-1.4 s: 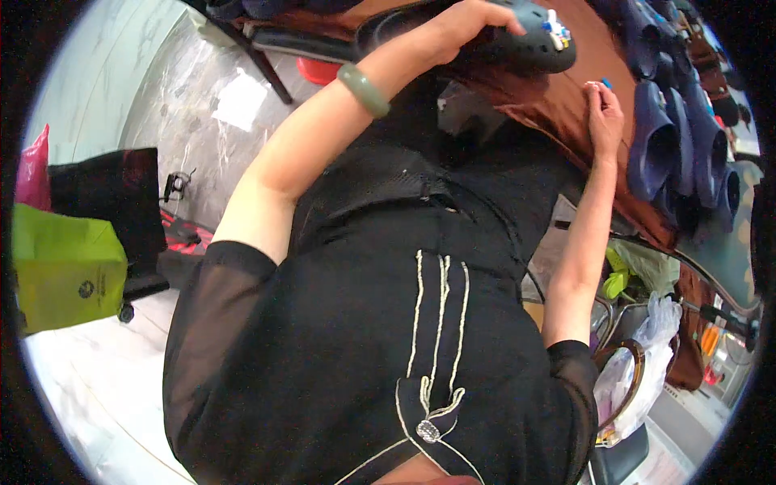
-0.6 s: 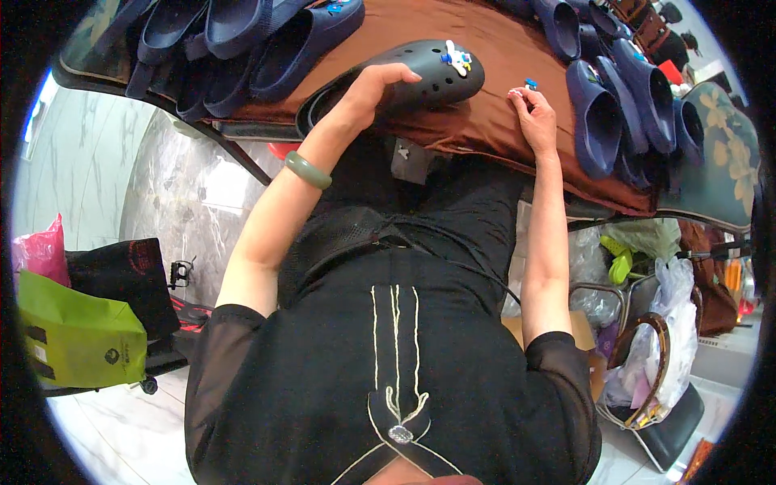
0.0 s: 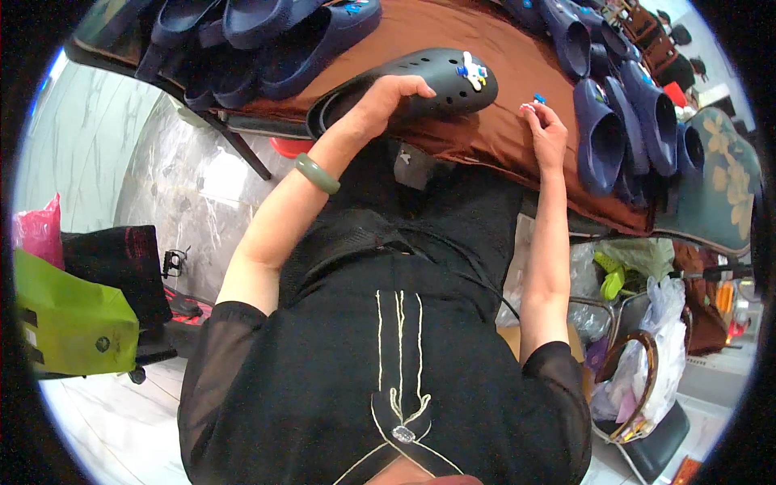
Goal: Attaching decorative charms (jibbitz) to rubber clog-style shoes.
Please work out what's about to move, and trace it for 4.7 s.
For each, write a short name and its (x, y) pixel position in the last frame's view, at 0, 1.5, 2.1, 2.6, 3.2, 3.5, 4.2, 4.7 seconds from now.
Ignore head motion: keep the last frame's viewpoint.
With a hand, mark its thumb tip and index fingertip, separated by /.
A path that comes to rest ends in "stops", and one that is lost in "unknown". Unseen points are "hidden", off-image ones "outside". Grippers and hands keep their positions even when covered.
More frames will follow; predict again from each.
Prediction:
black rubber clog: (410, 87) (403, 87) (402, 88) (401, 86) (394, 101) (393, 106) (411, 90) (419, 89)
pink shoe charm: (526, 108) (449, 107) (448, 107) (450, 105) (424, 91) (423, 92) (416, 67) (418, 60)
left hand: (426, 87)/(435, 89) (425, 107)/(429, 107) (428, 107)/(433, 105) (426, 120)/(445, 89) (424, 131)/(434, 97) (423, 135)/(433, 97) (418, 97)/(427, 93) (420, 72)/(427, 68)
right hand: (523, 108)/(524, 107) (446, 108)/(471, 108) (446, 110)/(472, 105) (445, 110)/(461, 103) (419, 88)/(435, 81) (422, 88)/(431, 52) (552, 61)/(553, 63) (534, 101)/(545, 102)

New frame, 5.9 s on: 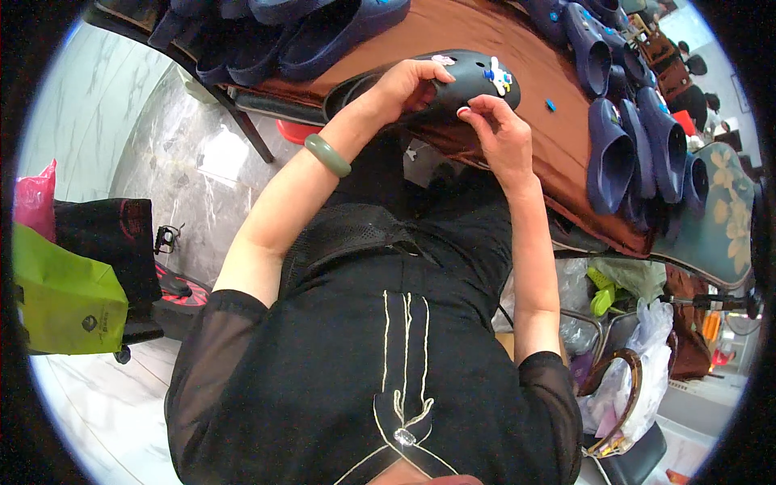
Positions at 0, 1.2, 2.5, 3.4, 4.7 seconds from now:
black rubber clog: (430, 92) (426, 80) (434, 73) (430, 79) (422, 80)
round red and white charm: (463, 110) (457, 101) (469, 92) (467, 102) (467, 101)
small blue charm: (550, 105) (550, 105) (550, 105) (549, 106) (484, 86)
left hand: (451, 76)/(451, 73) (455, 109)/(460, 92) (460, 85)/(447, 85) (460, 101)/(454, 80) (463, 103)/(446, 95)
right hand: (465, 112)/(473, 105) (460, 94)/(475, 97) (466, 95)/(466, 93) (541, 105)/(547, 98) (479, 111)/(485, 91)

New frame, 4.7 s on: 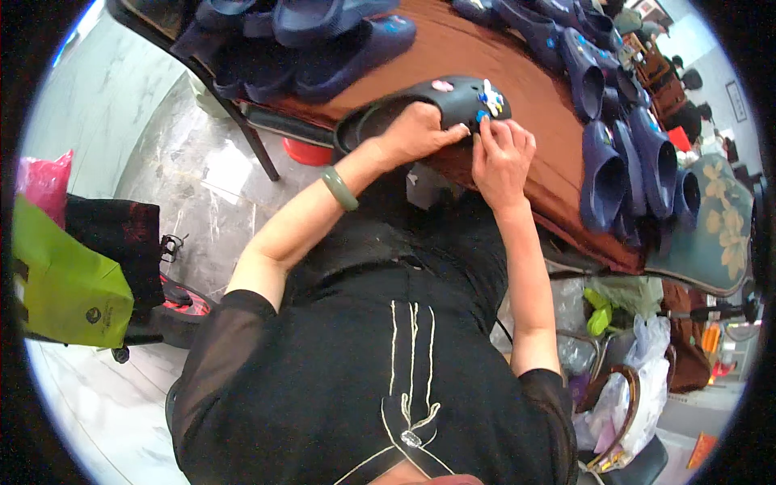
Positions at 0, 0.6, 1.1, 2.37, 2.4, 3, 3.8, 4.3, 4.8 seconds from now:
black rubber clog: (427, 109) (443, 108) outside outside outside outside stops
round red and white charm: (467, 130) (473, 110) outside hidden hidden hidden hidden hidden hidden
small blue charm: (483, 116) (497, 100) outside outside outside hidden hidden hidden hidden
navy rubber clog: (654, 160) (654, 160) (654, 160) (654, 160) (654, 160) (653, 162) (486, 131) (444, 123) (436, 129)
white cartoon character charm: hidden hidden hidden hidden hidden hidden (537, 99) (510, 115) (499, 112)
blue flower-shaped charm: hidden hidden hidden hidden hidden hidden (504, 91) (469, 96) (467, 103)
white heart charm: hidden hidden hidden hidden hidden hidden (529, 128) (476, 134) (474, 143)
small red charm: hidden hidden hidden hidden hidden hidden (521, 136) (457, 130) (456, 141)
left hand: (464, 132)/(448, 124) (452, 129)/(451, 109) outside outside outside (417, 61)/outside (465, 141)/(491, 106) (427, 90)/(427, 82) (471, 127)/(477, 122)
right hand: (478, 139)/(483, 121) (503, 134)/(505, 125) (412, 113)/(434, 74) (318, 49)/outside (317, 49)/outside (651, 194)/(661, 189) (435, 197)/(462, 169) (489, 130)/(499, 96) (487, 120)/(500, 104)

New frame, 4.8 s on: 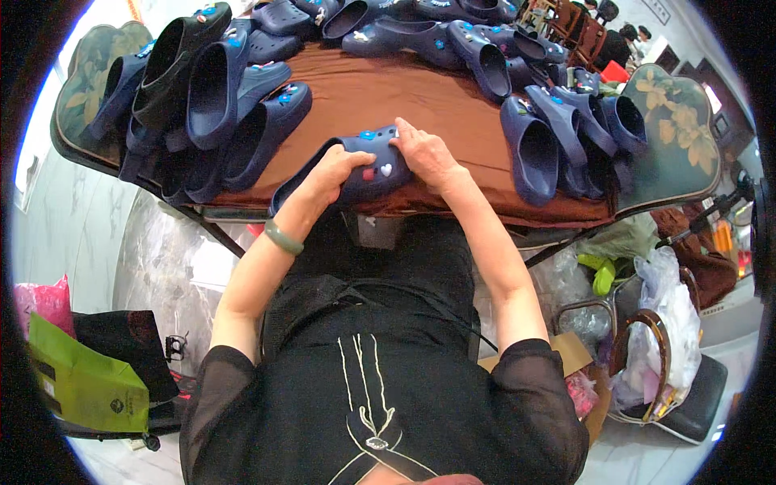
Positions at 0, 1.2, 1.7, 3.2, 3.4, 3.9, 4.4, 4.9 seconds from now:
navy rubber clog: (352, 170) (360, 191) (373, 186) (357, 165) (352, 165) (335, 175) (348, 160) (347, 167)
white cartoon character charm: (399, 131) (457, 145) stops
blue flower-shaped charm: (367, 136) hidden hidden (438, 144) stops
white heart charm: (386, 170) (373, 193) (376, 190) (378, 143) hidden hidden hidden hidden
small red charm: (369, 175) (351, 198) (355, 195) (357, 170) (360, 172) (375, 167) (365, 169) hidden
left hand: (376, 157)/(383, 149) (359, 179)/(364, 175) (360, 169)/(366, 168) (355, 151)/(357, 149) (357, 150)/(362, 151) (369, 151)/(373, 150) (361, 150)/(362, 151) (360, 150)/(362, 158)
right hand: (396, 142)/(403, 122) (351, 148)/(356, 147) (370, 117)/(372, 122) (383, 136)/(382, 136) (403, 136)/(393, 139) (406, 154)/(402, 161) (357, 172)/(376, 166) (358, 163)/(371, 172)

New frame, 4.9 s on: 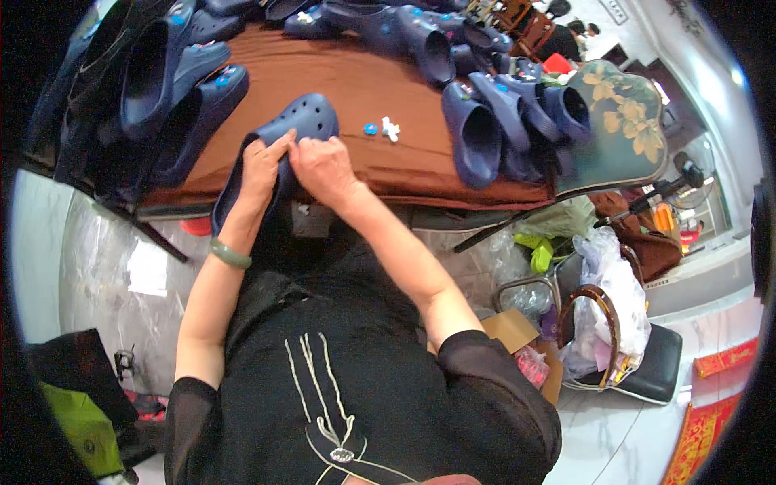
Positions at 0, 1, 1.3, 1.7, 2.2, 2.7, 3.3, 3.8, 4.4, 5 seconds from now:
navy rubber clog: (279, 152) (274, 147) (286, 144) (283, 149) (284, 150) (286, 153) (278, 153) (282, 152) (289, 163) (284, 167)
white cartoon character charm: (390, 129) (390, 129) (390, 129) (390, 129) (390, 129) (385, 123) (396, 120) (410, 119) (400, 111) (320, 120)
left hand: (291, 135)/(293, 143) (276, 136)/(278, 133) (281, 132)/(283, 131) (284, 133)/(286, 134) (283, 131)/(285, 133) (282, 138)/(282, 138) (247, 106)/(273, 122) (245, 114)/(267, 119) (282, 140)/(310, 128) (285, 134)/(313, 127)
right hand: (289, 149)/(303, 157) (273, 158)/(296, 155) (280, 155)/(292, 155) (340, 141)/(348, 142) (379, 125)/(391, 121) (383, 133)/(380, 118) (386, 122)/(390, 123) (404, 122)/(405, 120) (407, 120)/(408, 111) (348, 128)/(343, 118)

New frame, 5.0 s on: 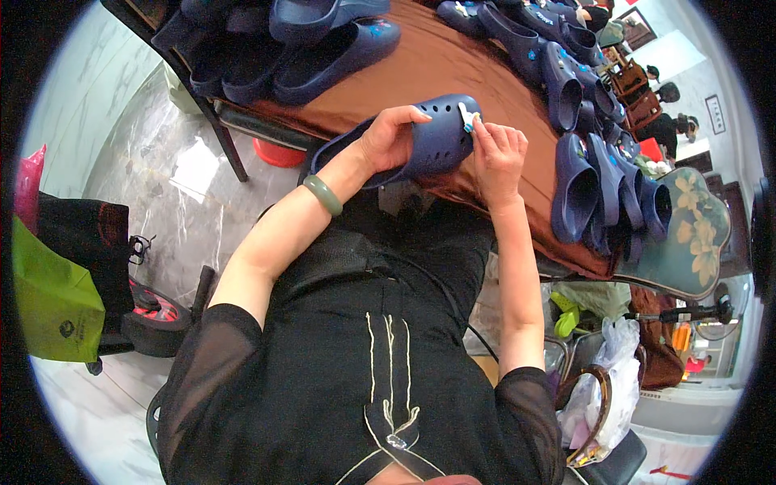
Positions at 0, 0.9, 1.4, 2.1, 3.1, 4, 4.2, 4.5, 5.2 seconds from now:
navy rubber clog: (406, 143) (406, 129) (409, 130) (406, 139) (413, 137) (385, 117) (378, 117) (386, 118) (372, 124)
white cartoon character charm: (468, 118) (474, 115) (462, 124) (474, 133) (479, 139) (454, 103) (445, 101) (452, 106) (434, 108)
blue flower-shaped charm: (494, 141) (494, 141) (494, 141) (494, 141) (494, 141) (494, 141) (486, 132) (504, 139) (405, 90)
left hand: (423, 112)/(448, 118) (386, 108)/(402, 109) (377, 122)/(404, 115) (409, 134)/(434, 126) (429, 138)/(447, 138) (394, 87)/(407, 99) (385, 91)/(398, 100) (402, 113)/(420, 103) (398, 121)/(418, 101)
right hand: (476, 134)/(477, 123) (442, 115)/(457, 119) (438, 123)/(445, 103) (459, 127)/(468, 105) (470, 137)/(477, 116) (505, 138)/(503, 136) (481, 134)/(486, 131) (500, 140)/(499, 138) (420, 92)/(426, 86)

